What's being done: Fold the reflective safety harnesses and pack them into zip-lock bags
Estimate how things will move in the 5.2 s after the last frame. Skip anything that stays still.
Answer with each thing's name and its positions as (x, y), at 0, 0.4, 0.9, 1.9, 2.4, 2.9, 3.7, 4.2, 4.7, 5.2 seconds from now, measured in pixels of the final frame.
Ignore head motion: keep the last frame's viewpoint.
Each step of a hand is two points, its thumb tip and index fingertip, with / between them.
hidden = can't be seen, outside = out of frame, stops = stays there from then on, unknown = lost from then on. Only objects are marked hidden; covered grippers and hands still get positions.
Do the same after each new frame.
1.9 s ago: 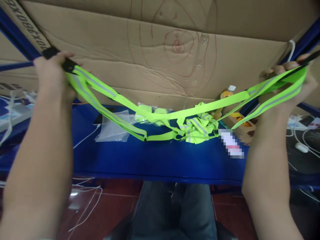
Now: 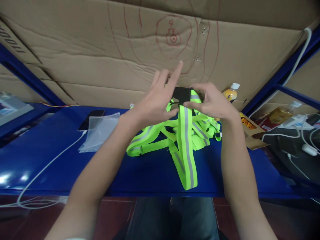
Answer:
neon green reflective safety harness: (178, 130) (175, 126) (174, 118) (170, 113) (169, 114) (166, 110) (171, 105) (171, 106) (168, 107) (170, 109)
left hand: (175, 107)/(181, 62) (177, 102)/(174, 99) (170, 74)/(164, 92) (171, 93)/(168, 93) (178, 106)/(176, 93) (168, 82)/(160, 97) (184, 92)/(180, 78) (182, 94)/(175, 83) unknown
right hand: (181, 105)/(186, 100) (179, 104)/(183, 98) (188, 82)/(178, 77) (180, 99)/(172, 92) (178, 105)/(182, 99) (180, 91)/(179, 91) (172, 102)/(183, 98) (175, 107)/(180, 99) (178, 97)/(169, 89) (171, 114)/(172, 107)

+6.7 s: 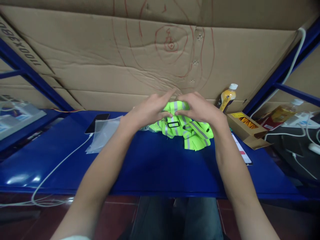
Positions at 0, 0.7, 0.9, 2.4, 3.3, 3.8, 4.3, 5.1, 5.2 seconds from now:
neon green reflective safety harness: (174, 115) (170, 109) (172, 101) (176, 111) (172, 100) (172, 99) (171, 98) (177, 97) (173, 105)
left hand: (174, 116)/(178, 91) (167, 79)/(176, 99) (158, 69)/(160, 93) (175, 87)/(166, 96) (166, 78)/(160, 94) (170, 83)/(167, 96) (168, 93)/(166, 93) (165, 76)/(177, 95) (169, 93)/(173, 100)
right hand: (176, 113)/(179, 110) (180, 101)/(179, 106) (178, 99)/(183, 100) (181, 114)/(189, 110) (172, 101)/(183, 102) (174, 93)/(181, 95) (176, 104)/(173, 87) (182, 98)/(180, 88) (179, 108)/(173, 99)

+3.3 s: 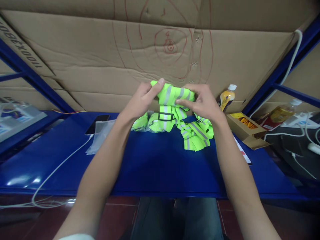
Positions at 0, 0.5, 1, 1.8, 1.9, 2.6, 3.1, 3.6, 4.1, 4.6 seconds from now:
neon green reflective safety harness: (171, 101) (171, 100) (170, 100) (176, 98) (173, 106) (174, 130) (171, 134) (172, 136) (172, 134) (174, 139)
left hand: (165, 80)/(159, 96) (169, 85)/(166, 97) (167, 94)/(166, 95) (164, 78)/(176, 97) (168, 95)/(172, 101) (175, 125)/(172, 122) (170, 125)/(172, 125) (165, 118)/(170, 121) (171, 127)/(168, 119) (173, 128)/(178, 121)
right hand: (172, 102)/(182, 103) (173, 94)/(180, 96) (175, 105)/(172, 88) (181, 99)/(179, 90) (178, 110)/(172, 100) (174, 141)/(178, 123) (169, 141)/(172, 122) (165, 141)/(172, 127) (163, 141)/(170, 127) (166, 141)/(171, 129)

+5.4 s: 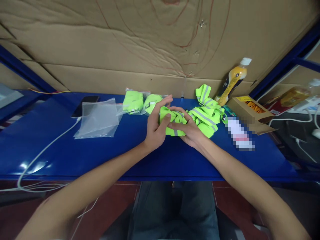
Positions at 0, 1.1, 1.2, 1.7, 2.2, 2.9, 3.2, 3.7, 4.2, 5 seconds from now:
neon green reflective safety harness: (173, 121) (177, 115) (178, 114) (184, 113) (192, 106) (185, 114) (186, 112) (184, 117) (182, 118) (182, 115)
clear zip-lock bag: (98, 119) (105, 113) (106, 97) (154, 109) (162, 108) (147, 106) (153, 108) (154, 109) (155, 105) (145, 108)
left hand: (172, 113)/(175, 101) (121, 97)/(110, 97) (123, 88)/(114, 85) (171, 123)/(178, 99) (170, 109)/(167, 113) (169, 110)/(164, 114) (168, 108)/(162, 112) (170, 120)/(172, 115) (165, 113)/(166, 114) (164, 113)/(166, 113)
right hand: (167, 126)/(170, 110) (171, 120)/(176, 105) (173, 119)/(177, 103) (183, 116)/(183, 101) (192, 106)/(192, 92) (185, 115)/(182, 100) (185, 114)/(183, 100) (183, 120)/(181, 104) (180, 124)/(179, 106) (177, 118)/(179, 105)

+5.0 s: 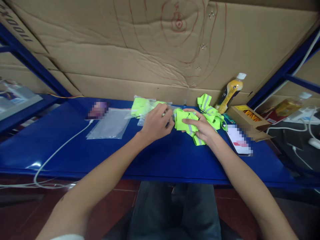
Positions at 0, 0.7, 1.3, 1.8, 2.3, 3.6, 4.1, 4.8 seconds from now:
neon green reflective safety harness: (186, 121) (185, 120) (184, 119) (185, 118) (181, 121) (177, 122) (159, 124) (164, 132)
clear zip-lock bag: (155, 113) (155, 109) (158, 109) (160, 106) (155, 119) (158, 119) (159, 124) (166, 129)
left hand: (170, 118)/(171, 118) (172, 125)/(173, 125) (170, 124)/(171, 120) (172, 123)/(177, 116) (176, 130)/(177, 113) (173, 129)/(176, 113) (177, 130)/(180, 120) (183, 128)/(173, 127)
right hand: (181, 123)/(183, 112) (179, 119)/(185, 111) (178, 120)/(183, 111) (180, 119)/(185, 110) (175, 128)/(182, 113) (174, 126)/(176, 118) (172, 132)/(174, 132) (172, 132)/(175, 134)

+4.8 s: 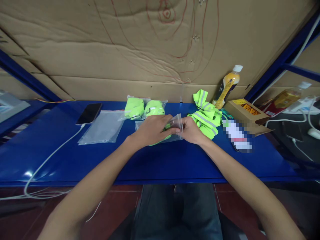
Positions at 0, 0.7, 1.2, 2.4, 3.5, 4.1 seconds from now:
neon green reflective safety harness: (159, 133) (163, 127) (166, 128) (165, 127) (166, 129) (166, 130)
clear zip-lock bag: (161, 129) (164, 120) (167, 121) (166, 120) (166, 124) (166, 125)
left hand: (179, 127)/(168, 126) (165, 104)/(163, 106) (162, 103)/(157, 109) (160, 103)/(158, 106) (168, 108)/(165, 110) (168, 109)/(166, 111)
right hand: (166, 132)/(171, 134) (182, 108)/(180, 110) (185, 106)/(184, 111) (181, 110)/(183, 110) (177, 112)/(178, 111) (176, 114)/(177, 113)

